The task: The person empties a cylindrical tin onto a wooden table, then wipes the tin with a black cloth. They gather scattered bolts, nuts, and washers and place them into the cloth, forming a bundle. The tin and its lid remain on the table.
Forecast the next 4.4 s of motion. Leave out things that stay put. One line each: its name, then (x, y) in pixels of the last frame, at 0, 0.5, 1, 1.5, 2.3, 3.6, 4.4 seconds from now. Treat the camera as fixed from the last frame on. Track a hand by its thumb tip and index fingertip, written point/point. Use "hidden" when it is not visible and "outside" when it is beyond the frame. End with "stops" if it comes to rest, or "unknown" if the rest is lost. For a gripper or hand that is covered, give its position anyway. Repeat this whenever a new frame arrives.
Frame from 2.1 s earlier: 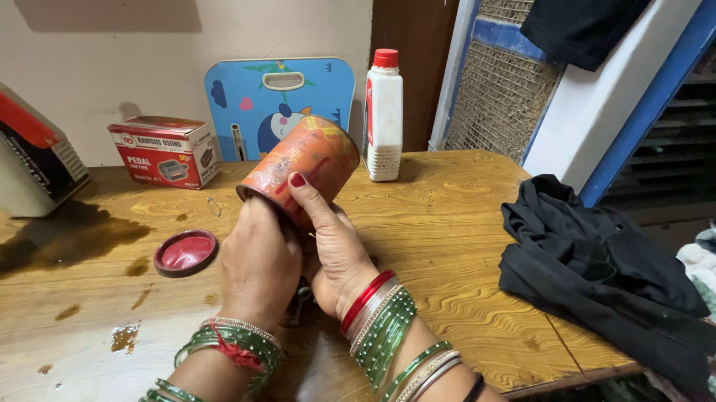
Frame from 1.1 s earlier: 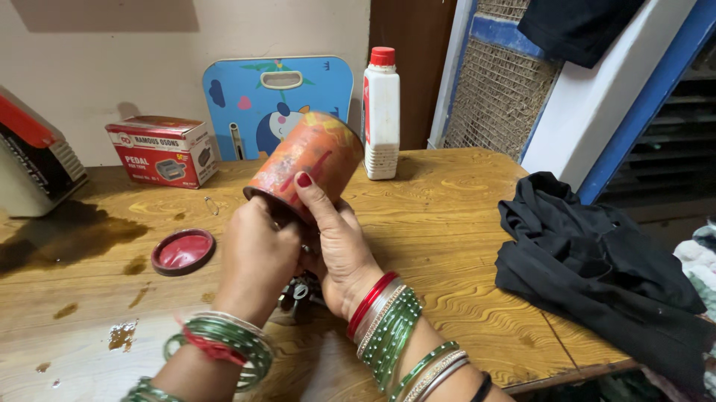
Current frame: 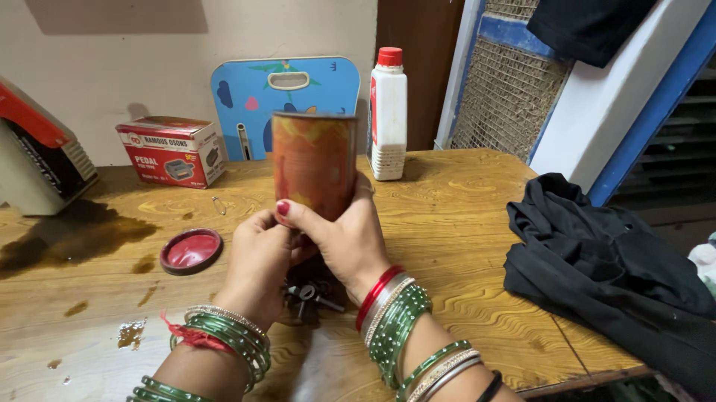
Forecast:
orange cylindrical tin: (314, 165) (324, 157) (320, 158) (349, 159) (343, 181) (371, 157) (331, 167)
left hand: (291, 214)/(303, 218) (294, 227)/(297, 220) (290, 224)/(294, 218) (293, 228)/(290, 216) (331, 212)/(331, 192) (284, 213)/(292, 209) (165, 161)/(206, 155)
right hand: (285, 203)/(325, 168) (287, 203)/(350, 156) (286, 214)/(343, 165) (320, 190)/(335, 169) (373, 164)/(331, 179) (349, 177)/(377, 161) (308, 212)/(350, 158)

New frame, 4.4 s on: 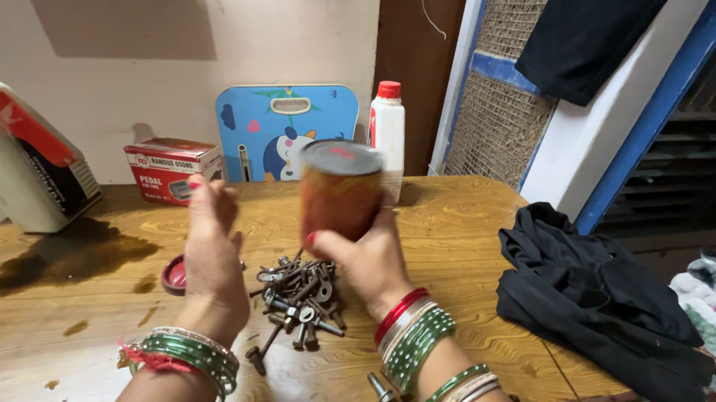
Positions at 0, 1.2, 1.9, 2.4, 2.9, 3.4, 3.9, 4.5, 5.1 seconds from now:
orange cylindrical tin: (340, 195) (448, 188) (456, 198) (418, 202) (374, 193) (366, 210) (376, 212) (401, 205) (380, 205)
round dark red lid: (174, 275) (174, 275) (174, 275) (174, 275) (174, 275) (174, 275) (174, 275) (190, 267) (207, 259)
left hand: (190, 187)/(222, 180) (249, 161)/(239, 151) (325, 170)/(323, 161) (354, 166)/(367, 164) (404, 199)/(357, 161) (392, 219)/(353, 173) (398, 223)/(357, 168) (229, 244)/(195, 229) (225, 277)/(199, 251)
right hand: (318, 237)/(357, 187) (416, 210)/(463, 174) (426, 226)/(461, 186) (409, 232)/(439, 184) (373, 241)/(406, 166) (485, 163)/(446, 150) (408, 183)/(389, 166) (452, 174)/(423, 184) (435, 174)/(400, 189)

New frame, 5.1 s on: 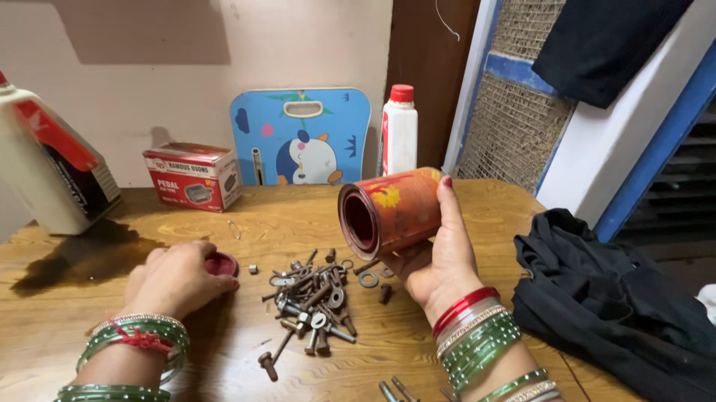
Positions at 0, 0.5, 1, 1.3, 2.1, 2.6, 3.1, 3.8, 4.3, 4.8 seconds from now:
orange cylindrical tin: (393, 212) (380, 212) (379, 213) (380, 215) (370, 207) (338, 196) (338, 221) (392, 222) (515, 202) (683, 183)
round dark red lid: (219, 266) (288, 213) (338, 209) (341, 209) (338, 193) (299, 176) (322, 195) (232, 265) (230, 293) (230, 293)
left hand: (237, 284)/(212, 257) (287, 211)/(297, 202) (347, 213)/(335, 183) (353, 219)/(338, 183) (349, 197)/(325, 156) (330, 186)/(284, 153) (353, 208)/(307, 171) (251, 270)/(216, 253) (332, 226)/(304, 191) (620, 336)/(580, 271)
right hand: (449, 182)/(413, 196) (434, 186)/(394, 203) (435, 185)/(392, 202) (432, 188)/(390, 205) (427, 189)/(365, 207) (387, 186)/(336, 214) (322, 276)/(358, 178) (372, 231)/(405, 186) (505, 193)/(511, 169) (686, 171)/(682, 149)

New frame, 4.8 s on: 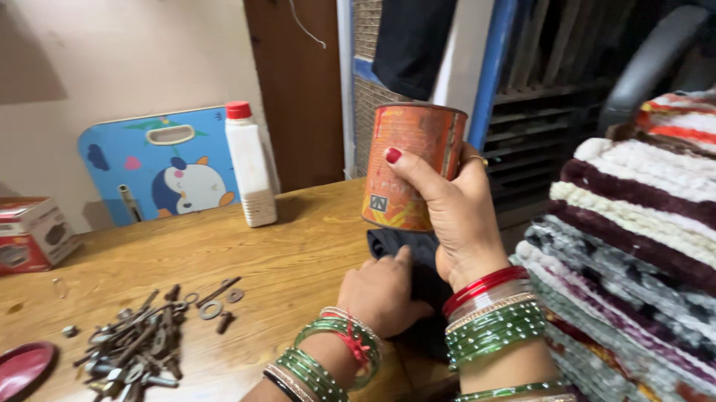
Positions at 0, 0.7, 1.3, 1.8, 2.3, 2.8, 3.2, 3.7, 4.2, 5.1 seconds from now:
orange cylindrical tin: (412, 166) (426, 198) (403, 187) (401, 192) (312, 218) (314, 214) (346, 225) (290, 223) (348, 228) (327, 212)
black cloth: (416, 279) (312, 260) (319, 272) (306, 211) (252, 250) (265, 265) (289, 252) (261, 296) (261, 257) (282, 291)
left hand: (432, 307)/(405, 254) (269, 234)/(277, 233) (371, 305)/(357, 243) (275, 169)/(285, 162) (252, 190)/(283, 183) (250, 195)/(281, 188) (305, 206)/(293, 181) (238, 205)/(271, 206) (267, 208)/(267, 195) (266, 209)/(273, 205)
right hand: (397, 157)/(415, 136) (404, 181)/(445, 166) (376, 173)/(425, 155) (382, 167)/(416, 157) (316, 193)/(323, 176) (335, 177)/(316, 182) (345, 185)/(338, 190) (282, 199)/(297, 188) (347, 266)/(369, 187) (342, 201)/(360, 176)

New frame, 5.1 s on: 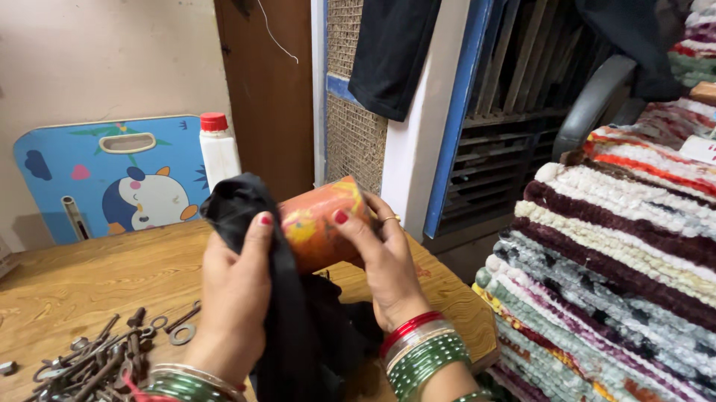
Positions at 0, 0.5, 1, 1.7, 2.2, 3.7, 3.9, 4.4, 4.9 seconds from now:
orange cylindrical tin: (322, 223) (338, 234) (365, 233) (356, 234) (364, 207) (317, 229) (296, 245) (304, 270) hidden
black cloth: (291, 301) (311, 306) (324, 282) (304, 293) (318, 273) (278, 289) (250, 296) (264, 292) (275, 286)
left hand: (260, 221)/(265, 216) (297, 237)/(280, 226) (324, 255)/(301, 218) (289, 281)/(280, 247) (299, 288)/(304, 231) (272, 221)/(267, 189) (232, 225)/(260, 223) (257, 247)/(255, 213) (256, 251)/(254, 216)
right hand: (340, 213)/(351, 189) (357, 207)/(356, 203) (380, 206)/(359, 212) (346, 207)/(324, 213) (347, 196)/(324, 206) (298, 217)/(312, 188) (292, 239)/(299, 205) (286, 299)/(315, 223) (274, 284)/(290, 233)

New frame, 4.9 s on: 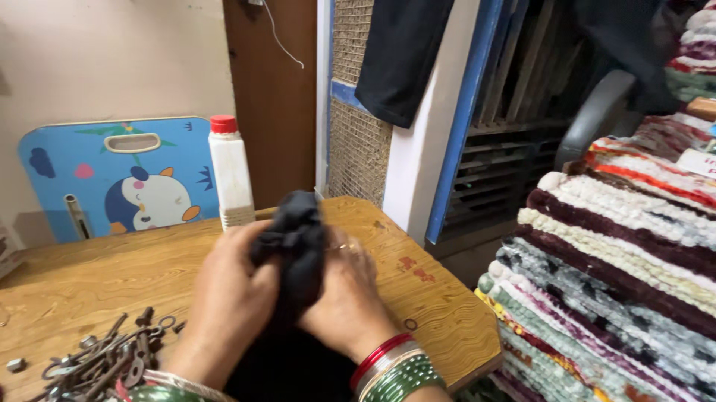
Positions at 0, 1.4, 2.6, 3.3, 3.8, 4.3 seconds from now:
orange cylindrical tin: hidden (329, 251) (377, 209) (119, 199) (79, 249) (71, 245)
black cloth: (291, 290) (284, 311) (313, 323) stops
left hand: (271, 256)/(269, 220) (265, 232)/(285, 229) (292, 245)/(270, 224) (131, 214)/(8, 169) (100, 242)/(43, 205) (82, 222)/(23, 206)
right hand: (288, 289)/(304, 239) (345, 229)/(320, 229) (426, 192)/(379, 182) (176, 210)/(181, 214) (178, 202)/(194, 200) (156, 207)/(179, 205)

